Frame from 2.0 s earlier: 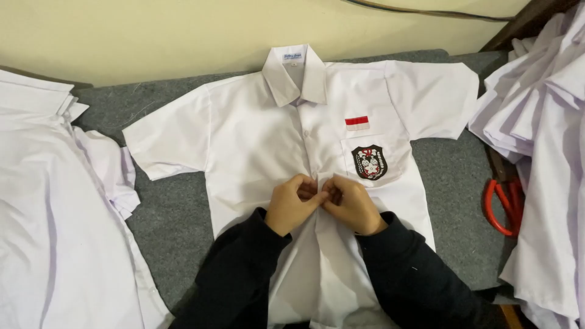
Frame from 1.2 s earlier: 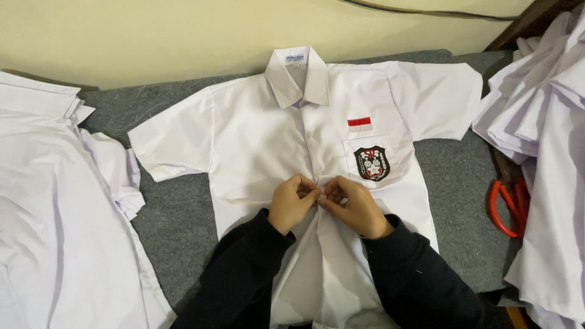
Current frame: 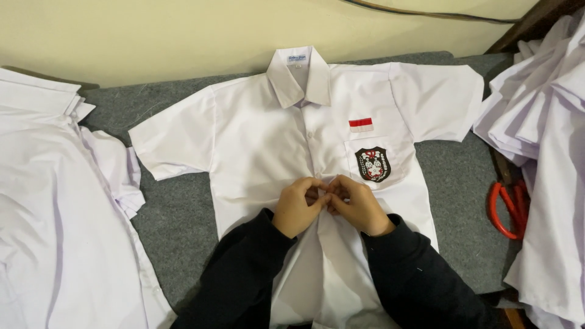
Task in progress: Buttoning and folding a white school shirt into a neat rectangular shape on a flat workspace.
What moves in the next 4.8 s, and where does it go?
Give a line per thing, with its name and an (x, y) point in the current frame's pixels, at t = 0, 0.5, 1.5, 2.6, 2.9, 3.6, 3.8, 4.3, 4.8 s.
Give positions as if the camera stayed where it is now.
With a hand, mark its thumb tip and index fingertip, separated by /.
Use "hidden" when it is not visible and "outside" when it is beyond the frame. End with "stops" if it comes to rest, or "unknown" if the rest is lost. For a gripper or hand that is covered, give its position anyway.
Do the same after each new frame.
white school shirt with badge: (316, 175) (317, 175) (317, 174) (316, 172) (316, 171) (316, 190) (321, 197) (322, 206) (323, 216)
left hand: (331, 195)/(326, 188) (323, 201)/(320, 188) (325, 201)/(312, 194) (322, 200)/(317, 193) (321, 197)/(321, 188) (240, 186)/(239, 182) (242, 237)/(221, 259) (289, 306)/(275, 297) outside
right hand: (327, 197)/(329, 195) (328, 196)/(329, 194) (327, 193)/(328, 193) (328, 195)/(325, 190) (328, 192)/(326, 188) (385, 187)/(392, 179) (416, 227)/(436, 226) (402, 270)/(418, 259) outside

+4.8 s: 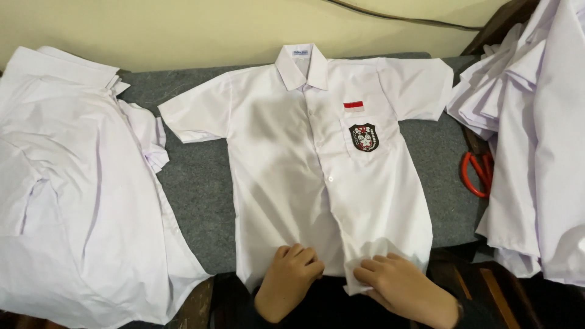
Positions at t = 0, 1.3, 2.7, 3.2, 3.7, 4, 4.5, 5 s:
white school shirt with badge: (322, 164) (325, 138) (318, 127) stops
left hand: (318, 268)/(315, 274) (214, 72)/(213, 79) (311, 87)/(310, 84) (307, 78)/(308, 79) (315, 77)/(307, 82) (309, 77)/(304, 81) (312, 104)/(308, 110) (321, 139)/(316, 138)
right hand: (367, 291)/(367, 285) (423, 59)/(428, 62) (326, 173)/(319, 159) (325, 175)/(316, 167) (320, 168)/(315, 162) (321, 170)/(318, 163) (321, 145)/(332, 136) (324, 139)/(331, 141)

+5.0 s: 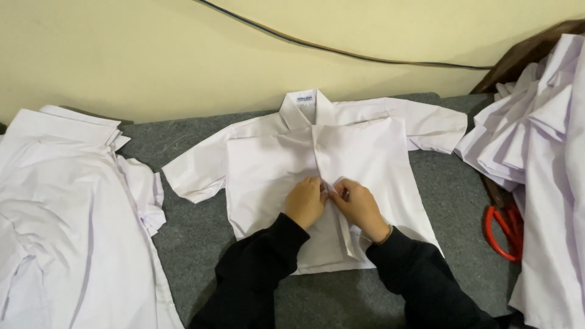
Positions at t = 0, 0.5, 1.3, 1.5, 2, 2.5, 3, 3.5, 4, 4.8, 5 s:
right hand: (328, 194)/(336, 196) (333, 191)/(337, 192) (330, 195)/(335, 194) (334, 196)/(335, 193) (336, 195)/(333, 193) (333, 188)/(327, 188) (324, 198)/(329, 194) (323, 201)/(328, 193) stops

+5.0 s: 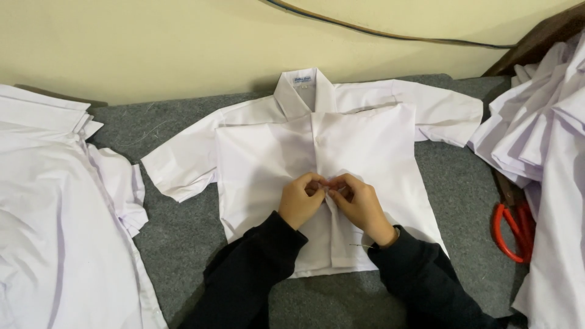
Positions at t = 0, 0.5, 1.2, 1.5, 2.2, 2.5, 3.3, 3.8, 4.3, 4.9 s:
left hand: (324, 190)/(328, 184) (334, 192)/(328, 183) (329, 192)/(324, 176) (328, 190)/(325, 176) (327, 192)/(320, 183) (328, 193)/(319, 186) (325, 191)/(317, 178) (323, 190)/(317, 181) (328, 188)/(320, 181) (324, 191)/(325, 183)

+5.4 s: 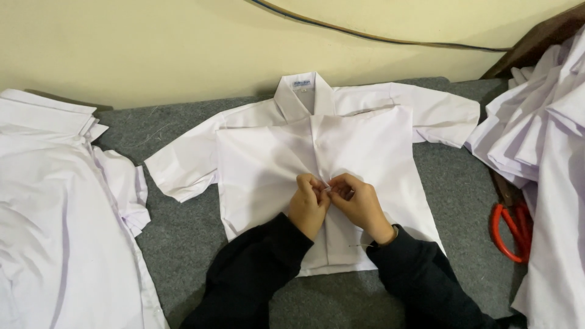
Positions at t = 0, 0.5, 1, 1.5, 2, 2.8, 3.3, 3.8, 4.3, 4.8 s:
white school shirt with badge: (320, 170) (320, 170) (320, 171) (321, 177) (323, 197) (322, 197) (330, 223) (332, 231) stops
left hand: (325, 191)/(315, 182) (323, 190)/(308, 176) (322, 195)/(315, 181) (323, 187)/(316, 176) (293, 244)/(285, 229) (227, 278)/(226, 288) (225, 327)/outside outside outside (344, 318)/(349, 307)
right hand: (331, 195)/(329, 185) (335, 195)/(333, 182) (332, 197)/(330, 186) (334, 193)/(332, 185) (377, 237)/(382, 213) (444, 259)/(447, 261) (460, 319)/(474, 305) outside outside outside

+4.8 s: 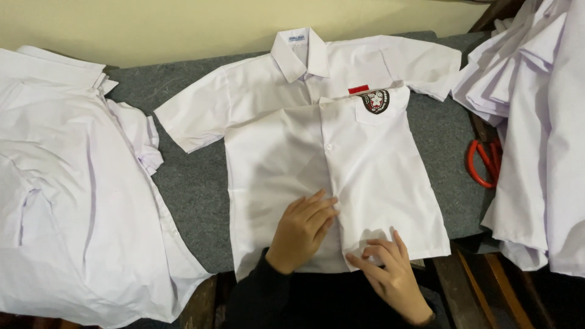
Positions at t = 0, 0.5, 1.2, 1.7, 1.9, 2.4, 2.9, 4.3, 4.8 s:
left hand: (332, 217)/(336, 211) (336, 204)/(340, 184) (346, 237)/(339, 184) (345, 221)/(341, 185) (346, 226)/(339, 184) (245, 216)/(238, 200) (244, 222)/(234, 220) (223, 196)/(220, 200) (217, 183)/(217, 181)
right hand: (361, 263)/(349, 256) (357, 267)/(345, 264) (355, 272)/(345, 269) (342, 272)/(339, 277) (353, 270)/(350, 261) (371, 285)/(381, 266) (418, 294)/(417, 292) (423, 178)/(427, 177) (425, 157)/(424, 154)

